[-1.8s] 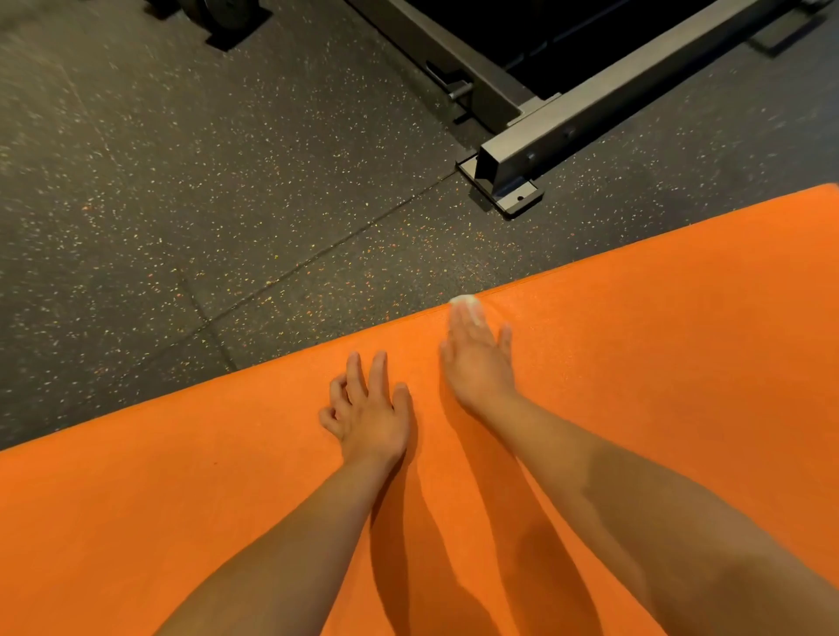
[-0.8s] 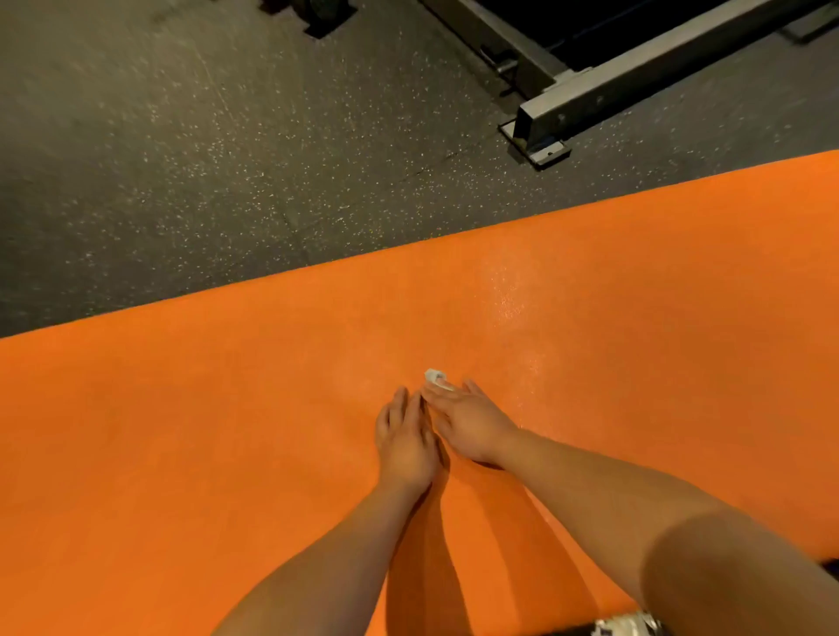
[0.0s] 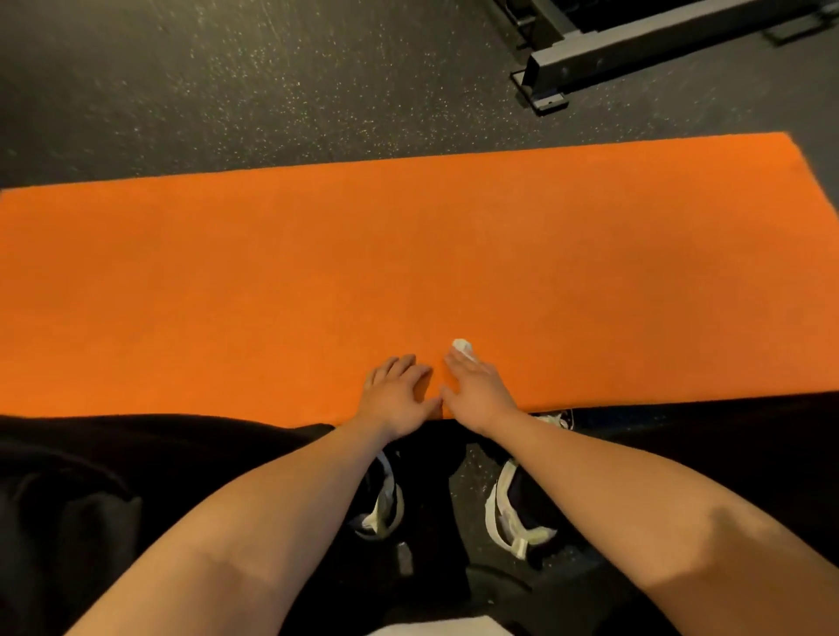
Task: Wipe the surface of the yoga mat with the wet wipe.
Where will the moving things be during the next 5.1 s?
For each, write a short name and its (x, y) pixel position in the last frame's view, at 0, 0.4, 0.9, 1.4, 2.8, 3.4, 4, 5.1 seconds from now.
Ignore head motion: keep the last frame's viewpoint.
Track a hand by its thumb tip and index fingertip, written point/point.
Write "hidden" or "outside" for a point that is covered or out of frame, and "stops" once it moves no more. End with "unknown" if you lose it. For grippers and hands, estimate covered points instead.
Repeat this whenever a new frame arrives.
white wet wipe: (463, 349) (461, 355) (469, 344) (518, 317) (446, 342) (453, 318) (419, 319) (390, 303)
orange yoga mat: (413, 278) (413, 278) (424, 268) (427, 255) (428, 243) (440, 228) (443, 226) (415, 230)
left hand: (441, 394)/(429, 362) (441, 403)/(442, 387) (448, 375)/(455, 371) (502, 353)/(507, 375) (434, 367)/(425, 336) (437, 347)/(436, 319) (413, 344)/(405, 315) (382, 333)/(380, 311)
right hand: (441, 380)/(448, 350) (440, 384)/(445, 358) (455, 356)/(455, 352) (511, 316)/(508, 331) (436, 360)/(435, 334) (442, 331)/(444, 318) (413, 337)/(415, 315) (393, 328)/(389, 305)

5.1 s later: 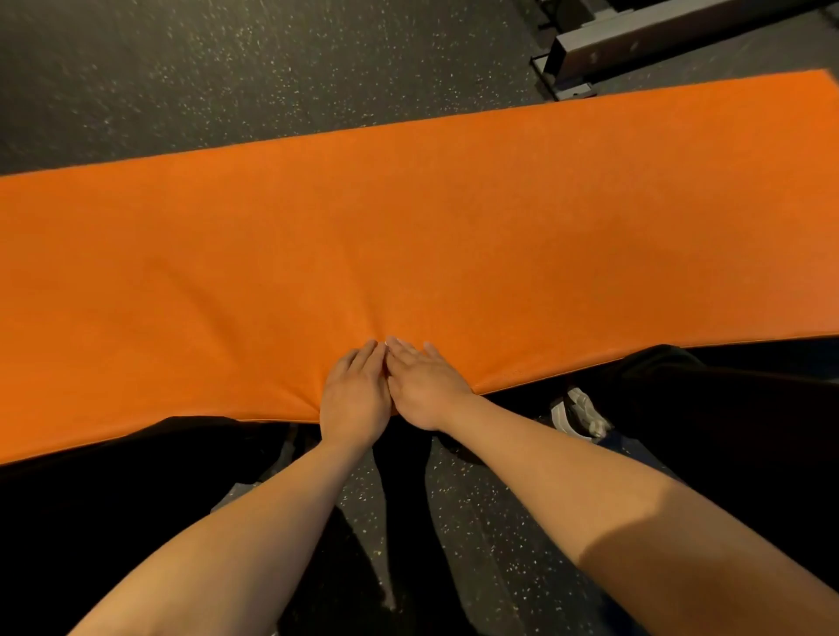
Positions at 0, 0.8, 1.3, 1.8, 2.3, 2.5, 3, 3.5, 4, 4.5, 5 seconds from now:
white wet wipe: (389, 342) (450, 349) (472, 352) (477, 377) (474, 351) (414, 348) (438, 303) (440, 290) (430, 269) (395, 283) (407, 264)
orange yoga mat: (419, 249) (416, 253) (415, 253) (443, 266) (427, 287) stops
left hand: (380, 377)/(378, 349) (402, 397)/(400, 370) (394, 385)/(395, 364) (410, 407)/(411, 391) (405, 401)/(396, 366) (403, 377)/(397, 349) (399, 353)/(399, 322) (399, 350)/(393, 315) (396, 319)/(388, 289) (391, 313)/(387, 288) (387, 299)/(385, 275)
right hand: (392, 374)/(388, 342) (432, 380)/(451, 343) (454, 380)/(472, 351) (454, 393)/(470, 375) (454, 379)/(470, 351) (409, 379)/(415, 347) (424, 335)/(435, 306) (426, 323)/(436, 291) (416, 299)/(426, 271) (397, 311)/(397, 280) (408, 291)/(407, 263)

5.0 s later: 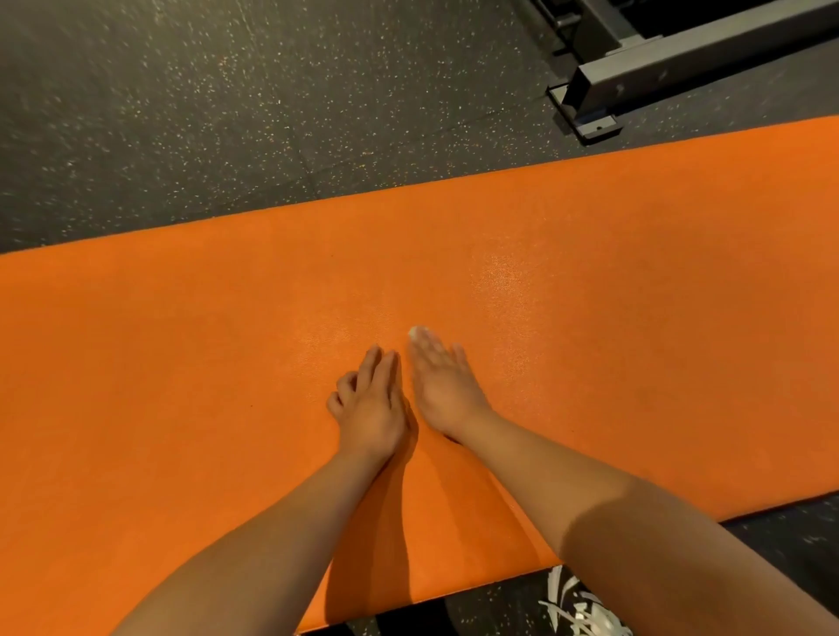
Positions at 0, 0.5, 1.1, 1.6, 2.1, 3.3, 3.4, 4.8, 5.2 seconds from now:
white wet wipe: (416, 333) (469, 305) (461, 293) (483, 267) (467, 269) (401, 242) (405, 238) (418, 188) (395, 274)
left hand: (393, 380)/(391, 349) (403, 370)/(394, 336) (407, 354)/(399, 323) (408, 335)/(400, 302) (410, 333)/(404, 303) (394, 286)/(387, 261) (393, 281)/(385, 259) (392, 246)/(385, 219) (381, 311)/(377, 290)
right hand: (418, 368)/(416, 331) (452, 337)/(465, 303) (445, 324)/(456, 293) (463, 297)/(478, 267) (467, 295)/(474, 261) (397, 273)/(398, 242) (404, 269)/(405, 237) (413, 216)/(414, 187) (397, 303)/(388, 273)

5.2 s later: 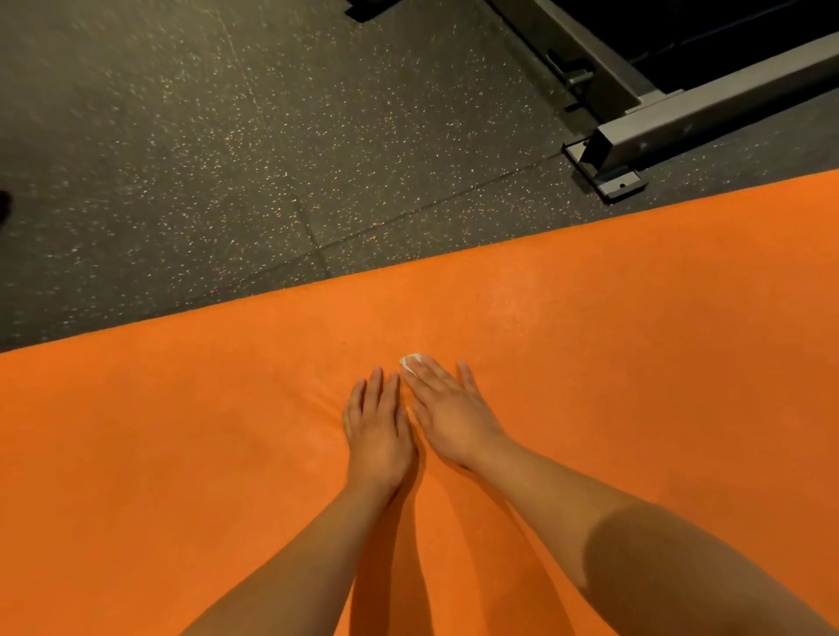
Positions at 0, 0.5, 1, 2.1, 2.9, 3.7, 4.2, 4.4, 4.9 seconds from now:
white wet wipe: (413, 363) (434, 547) outside outside outside outside outside outside outside
left hand: (399, 407)/(393, 378) (416, 602)/(407, 548) outside outside outside outside outside outside outside
right hand: (417, 397)/(405, 362) (440, 597)/(421, 541) outside outside outside outside outside outside outside

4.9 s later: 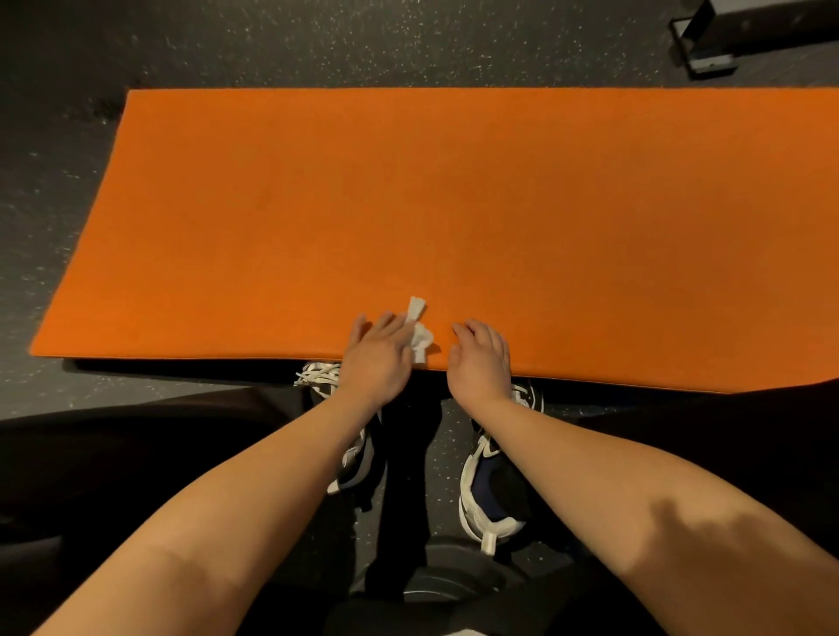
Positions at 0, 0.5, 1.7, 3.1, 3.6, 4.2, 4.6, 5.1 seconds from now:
white wet wipe: (418, 333) (434, 339) (381, 322) (350, 311) (306, 308) (337, 321) (382, 334) (415, 305)
left hand: (407, 341)/(413, 317) (433, 359)/(439, 325) (391, 347)/(392, 319) (367, 336)/(364, 310) (327, 328)/(315, 305) (355, 351)/(353, 319) (367, 360)/(379, 324) (400, 325)/(402, 320)
right hand: (458, 342)/(459, 322) (457, 355)/(459, 317) (446, 359)/(450, 326) (410, 335)/(411, 313) (404, 340)/(406, 314) (398, 346)/(397, 322) (403, 330)/(403, 314) (433, 314)/(414, 309)

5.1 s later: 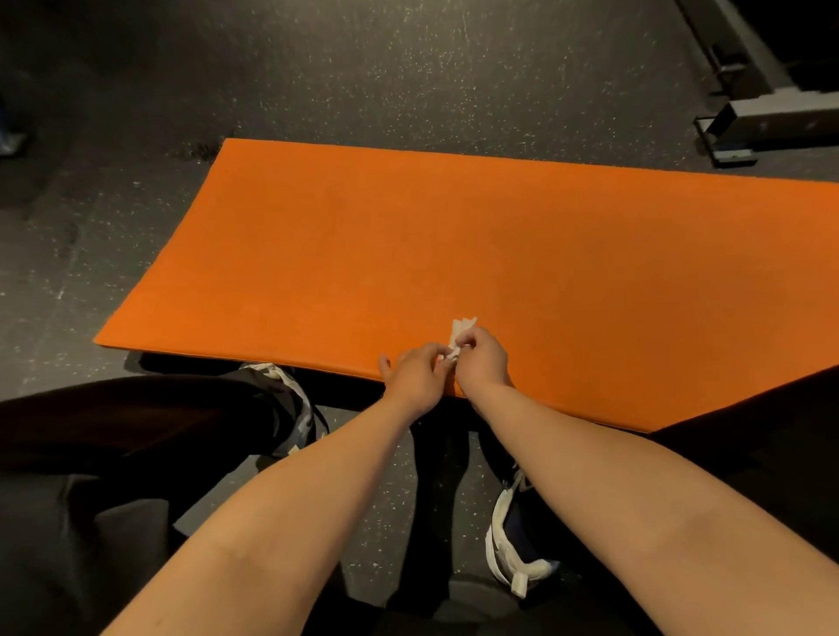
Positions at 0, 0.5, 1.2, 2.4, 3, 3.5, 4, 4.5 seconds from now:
white wet wipe: (460, 338) (419, 314) (376, 328) (431, 350) (460, 339) (455, 313) (431, 287) (409, 310)
orange yoga mat: (570, 282) (570, 282) (570, 282) (569, 282) (566, 285) (551, 285) stops
left hand: (446, 355)/(446, 352) (372, 345)/(362, 328) (389, 379)/(379, 346) (382, 376)/(380, 385) (399, 379)/(401, 365) (381, 357)/(378, 337) (378, 349)/(372, 326) (392, 347)/(384, 326)
right hand: (475, 348)/(459, 342) (421, 345)/(414, 318) (386, 357)/(374, 336) (432, 368)/(429, 362) (438, 361)/(448, 342) (440, 343)/(448, 317) (416, 316)/(421, 294) (405, 340)/(404, 314)

